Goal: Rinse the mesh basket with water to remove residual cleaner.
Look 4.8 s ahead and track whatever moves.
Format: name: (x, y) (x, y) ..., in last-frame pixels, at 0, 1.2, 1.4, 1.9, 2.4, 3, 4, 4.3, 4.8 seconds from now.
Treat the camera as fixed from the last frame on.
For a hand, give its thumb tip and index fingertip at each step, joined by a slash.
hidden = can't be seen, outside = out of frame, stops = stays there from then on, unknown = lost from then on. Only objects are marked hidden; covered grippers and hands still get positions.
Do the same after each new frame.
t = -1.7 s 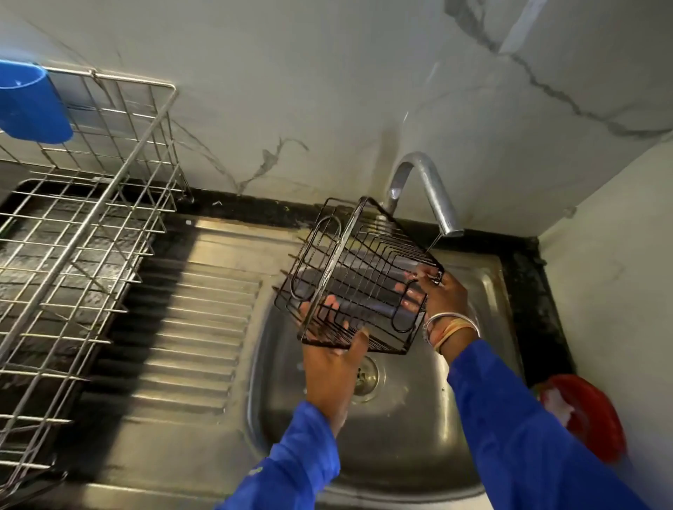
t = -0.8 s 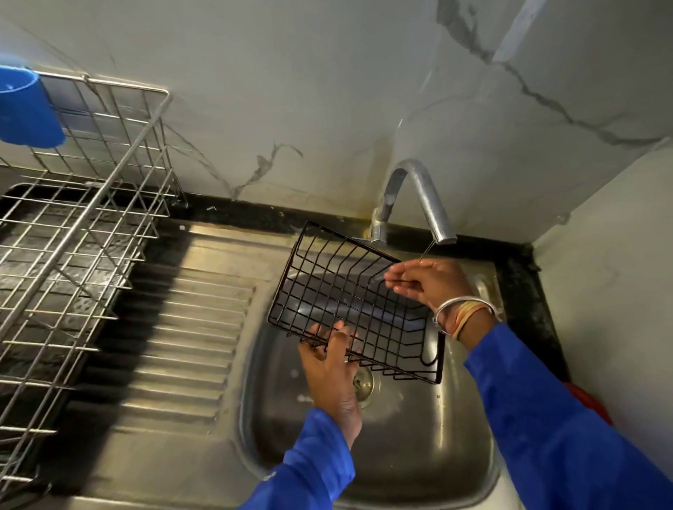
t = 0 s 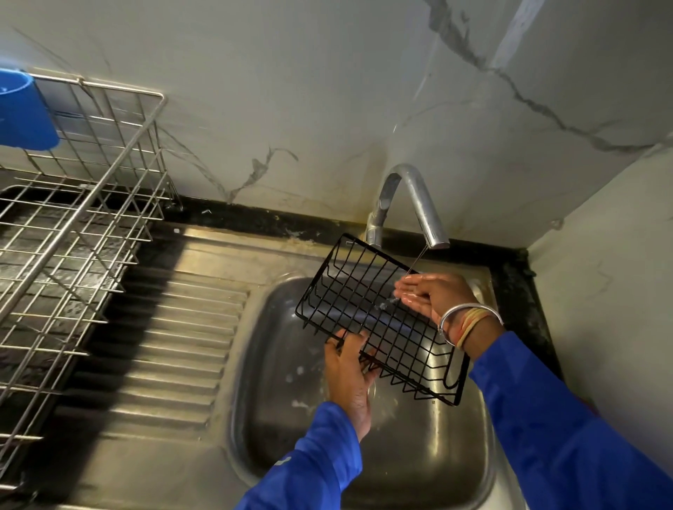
black wire mesh basket: (382, 322) (419, 356) (427, 356) (432, 360) (431, 358) (409, 344) (416, 337) (415, 332) (412, 328)
left hand: (367, 337)/(357, 333) (382, 306)/(392, 318) (384, 298)/(397, 312) (386, 296)/(398, 312) (391, 291)/(403, 321) (373, 283)/(381, 301) (388, 276)/(390, 293) (390, 269)/(387, 283) (385, 274)/(373, 280)
right hand: (409, 291)/(395, 282) (384, 319)/(387, 280) (378, 340)/(374, 290) (389, 336)/(386, 280) (391, 311)/(424, 278) (380, 325)/(397, 282) (395, 279)/(385, 259) (399, 286)/(384, 270) (405, 277)/(396, 256)

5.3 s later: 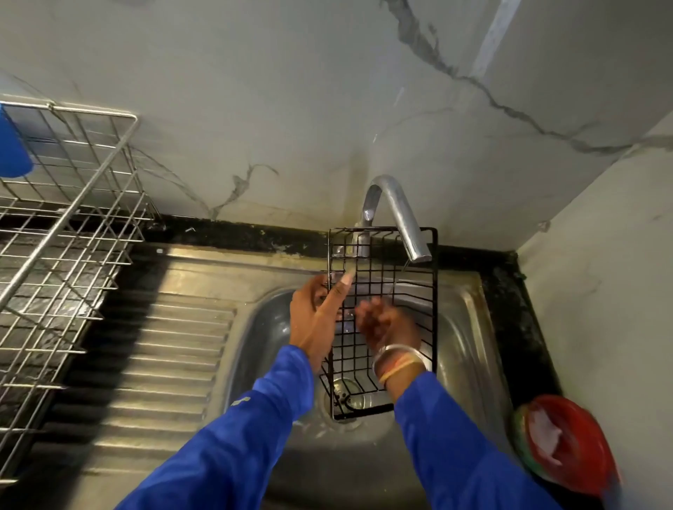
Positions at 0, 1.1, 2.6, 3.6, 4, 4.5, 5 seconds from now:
black wire mesh basket: (379, 319) (383, 320) (409, 328) (403, 315) (389, 350) (375, 340) (380, 326)
left hand: (349, 275)/(335, 276) (360, 290)/(341, 276) (386, 275)/(382, 280) (376, 272)/(371, 272) (360, 289)/(356, 312) (338, 309)/(335, 317) (352, 287)/(344, 295)
right hand: (370, 321)/(365, 308) (371, 349)/(359, 341) (389, 303)/(373, 284) (377, 328)/(372, 332) (396, 310)/(379, 292) (383, 325)/(378, 331) (385, 305)/(367, 294)

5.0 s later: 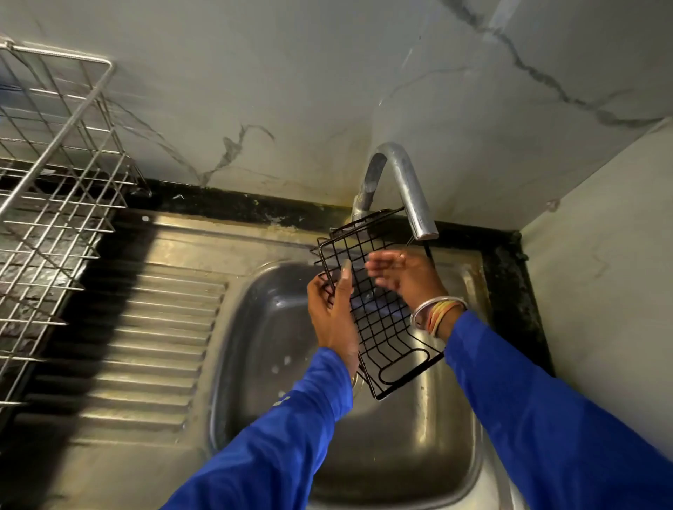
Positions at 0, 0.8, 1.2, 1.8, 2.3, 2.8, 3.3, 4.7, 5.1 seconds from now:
black wire mesh basket: (379, 305) (383, 291) (379, 326) (393, 364) (379, 362) (377, 336) (389, 321) (380, 305) (409, 326)
left hand: (351, 265)/(342, 272) (353, 265)/(346, 267) (396, 291)/(349, 278) (386, 290)/(373, 272) (404, 269)/(396, 265) (406, 239)/(395, 249) (421, 239)/(405, 239) (396, 224)/(377, 238) (433, 279)/(429, 248)
right hand: (384, 283)/(365, 271) (362, 320)/(358, 332) (377, 333)/(359, 315) (415, 298)/(392, 305) (425, 278)/(389, 289) (403, 290)/(385, 295) (425, 281)/(399, 293) (401, 242)/(393, 252) (450, 250)/(441, 260)

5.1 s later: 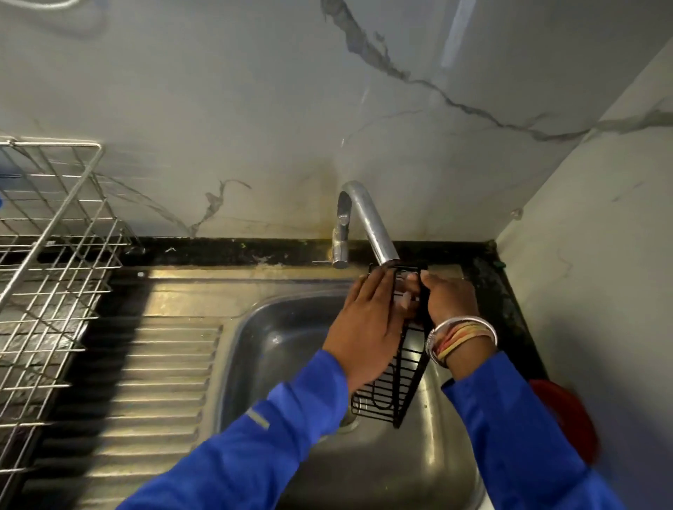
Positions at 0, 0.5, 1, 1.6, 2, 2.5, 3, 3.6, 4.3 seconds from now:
black wire mesh basket: (391, 347) (367, 344) (380, 360) (373, 356) (366, 344) (352, 343) (352, 358) (346, 356) (341, 364)
left hand: (405, 300)/(400, 271) (384, 266)/(391, 274) (394, 291)/(388, 319) (363, 293)/(361, 312) (348, 296)/(347, 299) (330, 299)/(330, 316) (328, 314)/(347, 339) (323, 310)/(342, 340) (304, 322)/(323, 352)
right hand: (420, 270)/(411, 281) (410, 283)/(387, 294) (399, 280)/(375, 303) (396, 253)/(389, 283) (352, 271)/(366, 280) (352, 265)/(381, 268) (328, 298)/(352, 262) (339, 322)/(358, 280) (359, 252)/(365, 254)

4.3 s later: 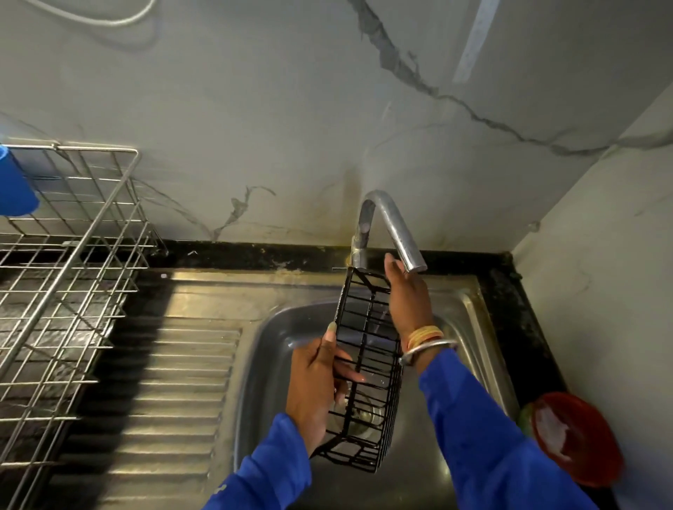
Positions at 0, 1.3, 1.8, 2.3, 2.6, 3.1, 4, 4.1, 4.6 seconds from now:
black wire mesh basket: (364, 368) (354, 363) (357, 350) (361, 335) (379, 338) (394, 344) (395, 332) (399, 334) (412, 309)
left hand: (328, 326)/(346, 356) (313, 318)/(328, 348) (309, 308)/(329, 335) (320, 294)/(342, 320) (355, 290)/(371, 321) (372, 293)/(385, 324) (391, 263)/(383, 304) (397, 262)/(385, 300) (457, 262)/(439, 257)
right hand: (382, 259)/(387, 261) (414, 281)/(420, 285) (391, 249)/(406, 257) (382, 267)/(398, 263) (399, 261)/(422, 250) (432, 244)/(434, 242) (427, 245)/(429, 262) (433, 255)/(433, 269) (469, 266)/(471, 277)

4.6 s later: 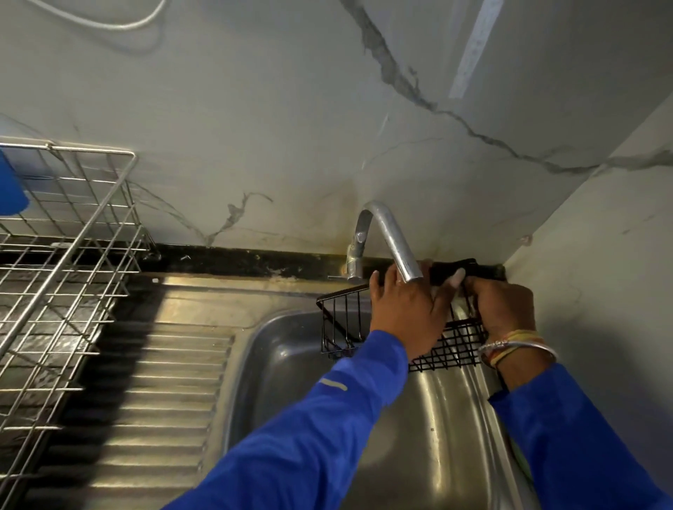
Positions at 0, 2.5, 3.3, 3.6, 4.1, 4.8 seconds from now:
black wire mesh basket: (408, 320) (424, 366) (399, 375) (401, 375) (413, 359) (398, 349)
left hand: (454, 274)/(435, 267) (407, 275)/(405, 289) (430, 295)/(413, 305) (418, 291)/(414, 300) (405, 270)/(403, 277) (398, 271)/(402, 277)
right hand: (464, 278)/(466, 289) (518, 436)/(496, 444) (437, 314)/(425, 332) (450, 302)/(438, 310) (469, 302)/(465, 314) (449, 313)/(423, 326)

